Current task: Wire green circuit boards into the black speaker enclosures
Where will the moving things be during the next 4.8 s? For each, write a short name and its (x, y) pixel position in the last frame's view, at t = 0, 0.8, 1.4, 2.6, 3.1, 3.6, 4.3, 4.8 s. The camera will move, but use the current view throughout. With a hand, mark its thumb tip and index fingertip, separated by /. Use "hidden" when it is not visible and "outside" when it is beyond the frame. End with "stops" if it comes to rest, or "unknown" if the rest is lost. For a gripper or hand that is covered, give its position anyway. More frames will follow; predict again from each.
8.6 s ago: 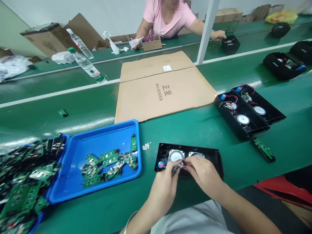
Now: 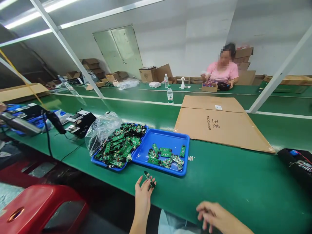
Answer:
black speaker enclosure: (223, 86) (223, 86) (223, 86) (231, 131) (237, 182) (234, 183) (236, 190) (236, 190)
green circuit board: (150, 179) (156, 171) hidden hidden (187, 168) (197, 178) (196, 173) (199, 170)
left hand: (149, 180)/(143, 176) (157, 170)/(148, 167) unknown
right hand: (202, 215)/(198, 213) (188, 165)/(184, 160) (213, 135)/(211, 129) (223, 140)/(225, 139) (228, 194)/(231, 201) (223, 184)/(218, 175) (210, 178)/(207, 180) (207, 174)/(207, 184)

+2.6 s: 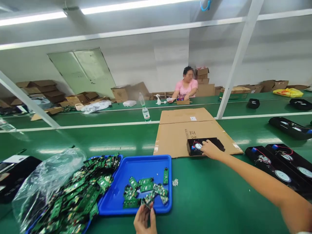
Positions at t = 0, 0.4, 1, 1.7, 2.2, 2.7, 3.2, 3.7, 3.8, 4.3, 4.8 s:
black speaker enclosure: (206, 146) (221, 206) (220, 207) (224, 212) stops
green circuit board: hidden (172, 203) (184, 214) (182, 207) (184, 202) (188, 208) (187, 210) (189, 215) (188, 218) (203, 217) outside
right hand: (203, 154)/(204, 153) (219, 221)/(223, 230) (210, 211)/(205, 201) (197, 209)/(194, 213) (193, 205)/(196, 219) (192, 206)/(196, 220) (191, 209)/(195, 223) (194, 219)/(194, 225) (203, 220)/(199, 221) (227, 221)/(225, 229) (224, 211)/(223, 215)

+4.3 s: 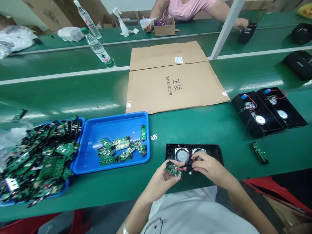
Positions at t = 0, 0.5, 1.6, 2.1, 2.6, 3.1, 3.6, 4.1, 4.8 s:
green circuit board: (173, 170) (170, 186) (180, 161) (180, 161) (179, 161) (179, 163) (179, 164) (176, 171) (182, 157)
left hand: (180, 178)/(178, 166) (176, 194)/(175, 181) (184, 167)/(184, 158) (181, 164)/(185, 160) (180, 163)/(184, 159) (180, 165)/(185, 162) (180, 166)/(185, 163) (177, 173)/(181, 166) (180, 160)/(178, 155)
right hand: (195, 166)/(193, 170) (194, 161)/(193, 162) (189, 166)/(186, 168) (188, 165)/(185, 168) (187, 165)/(183, 168) (186, 165)/(183, 157) (186, 164)/(183, 159) (189, 153)/(184, 149) (192, 161)/(189, 164)

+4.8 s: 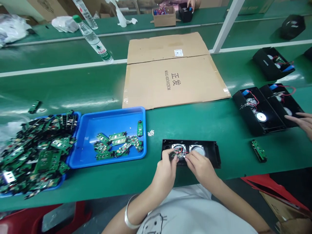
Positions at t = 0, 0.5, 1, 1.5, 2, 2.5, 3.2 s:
left hand: (175, 157)/(173, 152) (175, 158)/(176, 152) (174, 159)/(176, 153) (176, 159)/(178, 153) (175, 162)/(181, 159) (176, 163)/(179, 156) (177, 155)/(171, 152)
right hand: (187, 158)/(184, 161) (183, 158)/(183, 162) (183, 159)/(182, 164) (183, 162)/(182, 165) (184, 161)/(183, 155) (183, 161)/(180, 154) (245, 120)/(254, 113)

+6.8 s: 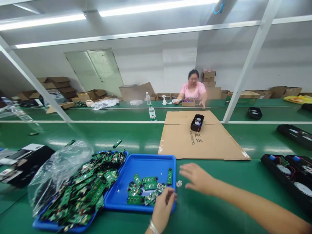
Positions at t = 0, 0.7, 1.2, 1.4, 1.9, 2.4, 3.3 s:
black speaker enclosure: (197, 122) (196, 133) (194, 140) (197, 142) (229, 202) (224, 204) (220, 198)
green circuit board: (170, 177) (170, 177) (172, 173) (172, 173) (170, 173) (168, 193) (183, 209)
right hand: (186, 188)/(180, 173) (190, 144)/(190, 139) (202, 147)/(198, 144) (200, 148)/(197, 149) (221, 207)/(223, 214) (192, 206)/(191, 202) (190, 205)/(188, 208)

